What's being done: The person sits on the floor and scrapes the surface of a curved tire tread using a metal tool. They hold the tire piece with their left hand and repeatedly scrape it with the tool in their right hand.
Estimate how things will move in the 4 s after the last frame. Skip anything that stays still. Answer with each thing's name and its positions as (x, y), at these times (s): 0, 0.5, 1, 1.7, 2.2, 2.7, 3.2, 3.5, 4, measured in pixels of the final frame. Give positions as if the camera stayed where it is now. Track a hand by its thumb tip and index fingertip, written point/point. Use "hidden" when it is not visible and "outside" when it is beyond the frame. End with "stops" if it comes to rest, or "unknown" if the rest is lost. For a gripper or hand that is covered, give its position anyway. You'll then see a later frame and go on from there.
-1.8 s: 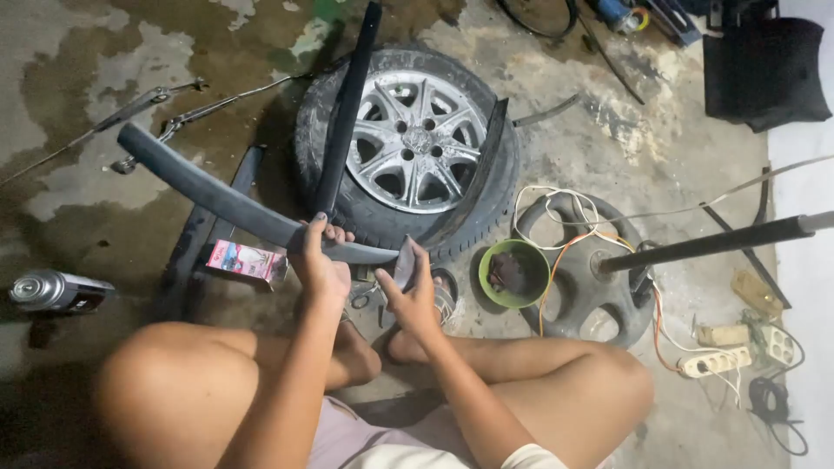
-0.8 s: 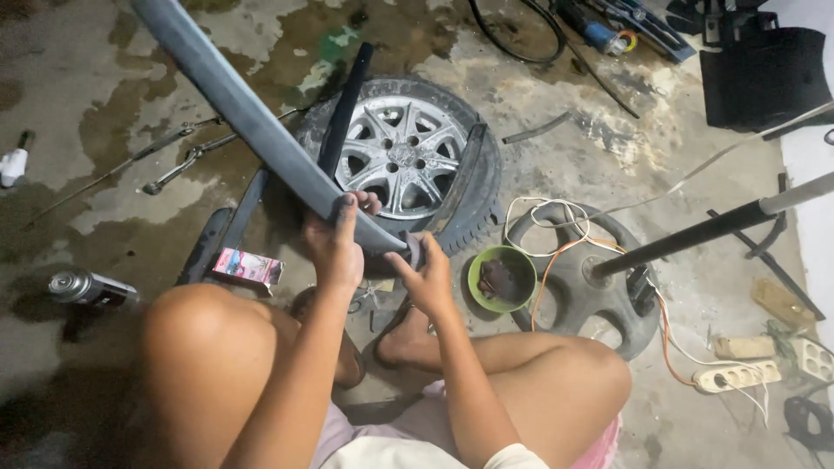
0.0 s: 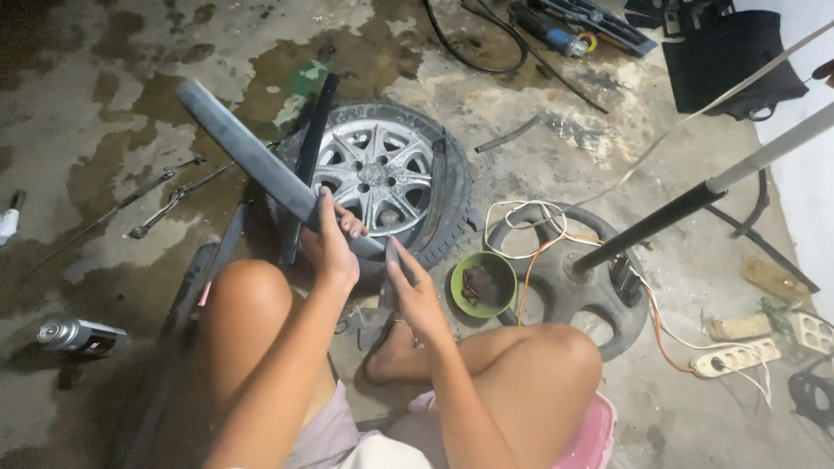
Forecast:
curved gray trim strip: (271, 175) (255, 174) (248, 199) (243, 202) (235, 209) (217, 223) (218, 239) (218, 243) (214, 248)
folded sandpaper piece: (395, 258) (396, 253) (402, 252) (397, 251) (385, 257) (359, 274) (365, 276) (367, 273) (376, 274)
left hand: (325, 189)/(346, 215) (327, 210)/(346, 236) (309, 212)/(330, 233) (311, 219)/(334, 242) (295, 220)/(321, 245) (306, 246)/(310, 267) (306, 262)/(305, 279) (308, 262)/(307, 279) (312, 267)/(311, 283)
right hand: (389, 261)/(390, 237) (386, 268)/(401, 241) (408, 254)/(408, 235) (401, 261)/(397, 240) (392, 266)/(388, 252) (361, 279)/(361, 265) (368, 270)/(364, 257) (371, 266)/(370, 255) (378, 266)/(381, 254)

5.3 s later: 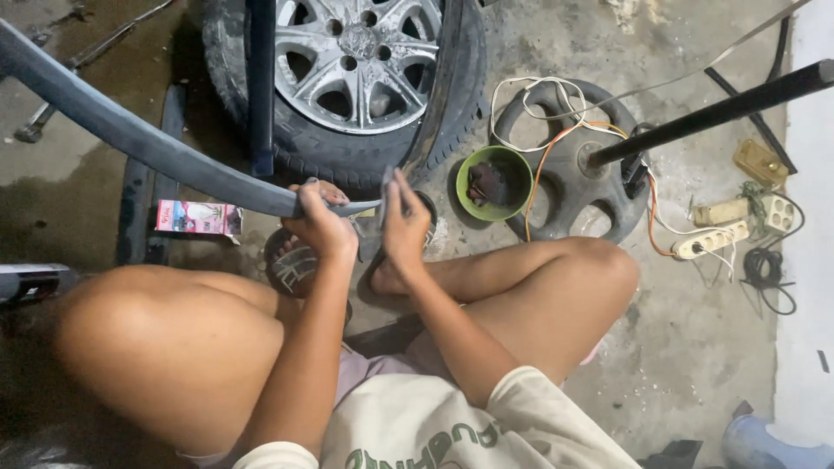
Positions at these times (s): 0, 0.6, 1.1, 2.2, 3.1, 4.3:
curved gray trim strip: (163, 152) (171, 153) (176, 153) (206, 158) (193, 154) (210, 188)
folded sandpaper piece: (387, 193) (375, 204) (373, 206) (393, 179) (384, 193) (393, 184)
left hand: (314, 179)/(314, 194) (315, 181)/(304, 193) (311, 177)/(318, 198) (327, 171)/(344, 202) (318, 170)/(335, 202) (270, 171)/(298, 202)
right hand: (388, 185)/(393, 169) (377, 199)/(378, 184) (376, 206)/(378, 188) (403, 174)/(401, 158) (391, 186)/(383, 175) (396, 178)/(401, 157)

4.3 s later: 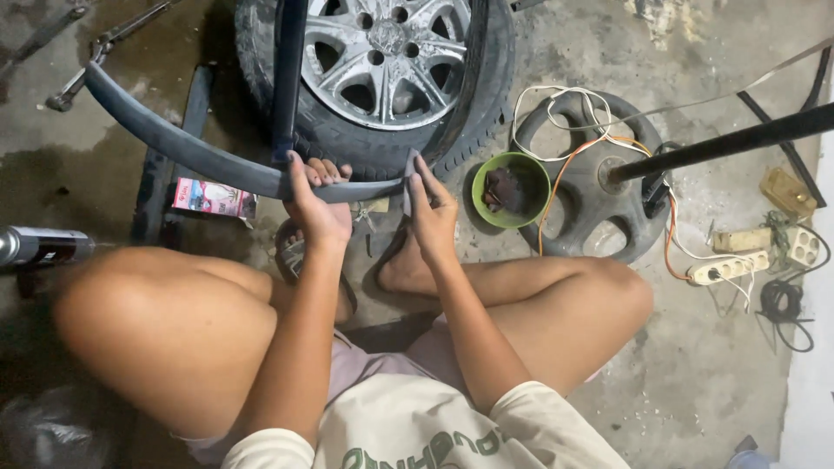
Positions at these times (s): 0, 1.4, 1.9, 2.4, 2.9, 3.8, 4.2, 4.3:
curved gray trim strip: (228, 168) (222, 170) (254, 183) (226, 173) (226, 170) (235, 173) (195, 153) (199, 154)
folded sandpaper piece: (409, 180) (401, 170) (429, 160) (408, 161) (410, 170) (391, 185) (386, 184) (393, 178)
left hand: (289, 156)/(313, 190) (295, 156)/(322, 188) (265, 153)/(294, 183) (317, 166)/(342, 198) (320, 169)/(344, 202) (325, 169)/(346, 203) (336, 162)/(352, 196) (339, 165)/(353, 202)
right hand: (414, 174)/(420, 153) (407, 189)/(405, 153) (442, 174)/(433, 149) (409, 180)/(415, 143) (410, 183)/(412, 145) (396, 193)/(399, 159) (405, 195)/(407, 167) (397, 195)/(398, 164)

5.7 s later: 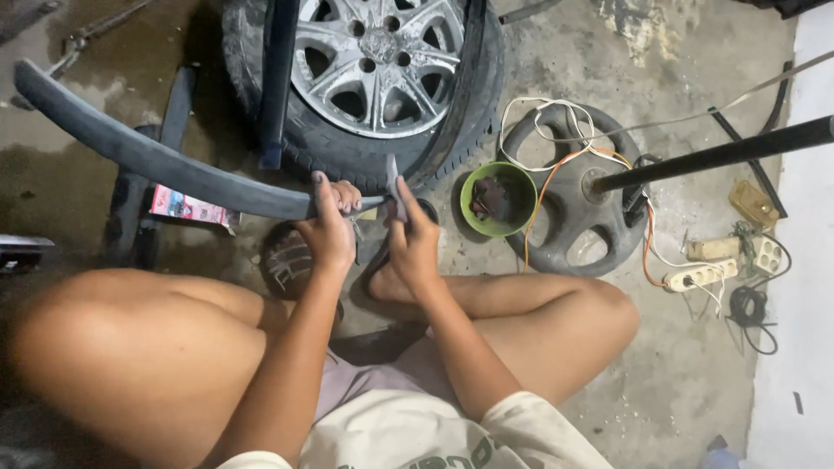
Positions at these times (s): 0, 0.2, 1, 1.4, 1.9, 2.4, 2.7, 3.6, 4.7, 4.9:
curved gray trim strip: (189, 176) (172, 169) (204, 196) (191, 186) (210, 204) (225, 202) (223, 199) (214, 196) (204, 191) (226, 198)
folded sandpaper piece: (394, 182) (378, 198) (384, 181) (378, 193) (389, 185) (390, 180) (409, 173) (387, 186) (369, 199) (402, 174)
left hand: (316, 174)/(337, 211) (312, 175)/(336, 210) (303, 181)/(331, 213) (304, 179)/(331, 213) (306, 185)/(333, 216) (300, 180)/(329, 210) (315, 179)/(340, 211) (308, 176)/(334, 209) (306, 175)/(336, 206) (314, 177)/(338, 209)
right hand: (397, 213)/(402, 179) (384, 235)/(379, 198) (385, 221)/(385, 186) (385, 229)/(385, 196) (392, 222)/(392, 189) (397, 214)/(397, 179) (414, 205)/(415, 172) (392, 223)/(393, 185) (376, 241)/(370, 198) (402, 209)/(404, 164)

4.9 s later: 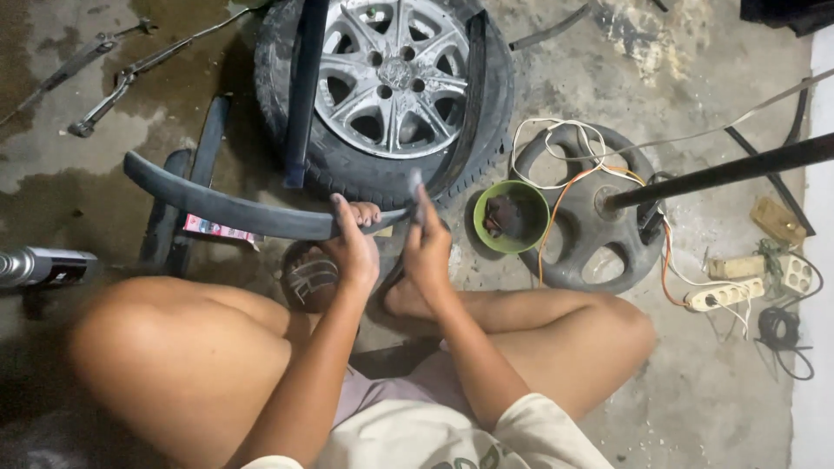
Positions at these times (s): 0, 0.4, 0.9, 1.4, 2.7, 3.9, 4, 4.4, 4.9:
curved gray trim strip: (254, 216) (249, 219) (262, 218) (244, 211) (240, 213) (234, 224) (235, 225) (216, 220) (216, 219)
folded sandpaper piece: (416, 194) (388, 218) (425, 198) (411, 198) (410, 203) (403, 217) (413, 206) (404, 217) (404, 216)
left hand: (334, 197)/(356, 226) (318, 197)/(345, 226) (301, 189)/(328, 219) (315, 193)/(341, 222) (319, 193)/(333, 228) (310, 201)/(322, 235) stops
right hand: (416, 226)/(418, 184) (402, 250)/(393, 214) (433, 210)/(433, 205) (416, 213)/(413, 186) (410, 210)/(413, 189) (395, 231)/(397, 210) (419, 203)/(417, 184) (401, 225)/(400, 203) (398, 224)/(397, 205)

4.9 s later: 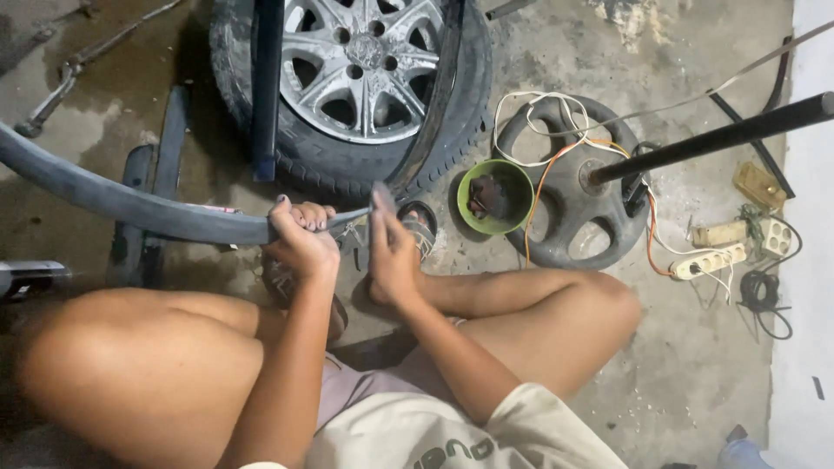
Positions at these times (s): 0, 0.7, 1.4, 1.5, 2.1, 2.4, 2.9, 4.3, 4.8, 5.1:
curved gray trim strip: (176, 219) (240, 226) (238, 231) (245, 232) (251, 231) (240, 235) (230, 236) (202, 224) (209, 228) (187, 230)
folded sandpaper piece: (380, 203) (423, 179) (372, 192) (393, 161) (396, 158) (394, 163) (391, 169) (387, 174) (381, 181) (376, 174)
left hand: (283, 196)/(300, 230) (245, 189)/(268, 217) (255, 194)/(281, 224) (255, 194)/(284, 223) (257, 194)/(288, 220) (266, 196)/(295, 224) (273, 194)/(297, 226) (286, 193)/(302, 226) (281, 196)/(298, 228) (271, 195)/(288, 227)
right hand: (375, 212)/(372, 192) (418, 195)/(442, 164) (371, 218)/(367, 194) (389, 198)/(384, 167) (396, 177)/(395, 147) (393, 186)/(393, 149) (396, 188)/(391, 157) (392, 185)/(385, 160) (390, 203)/(377, 171) (382, 191)/(373, 162)

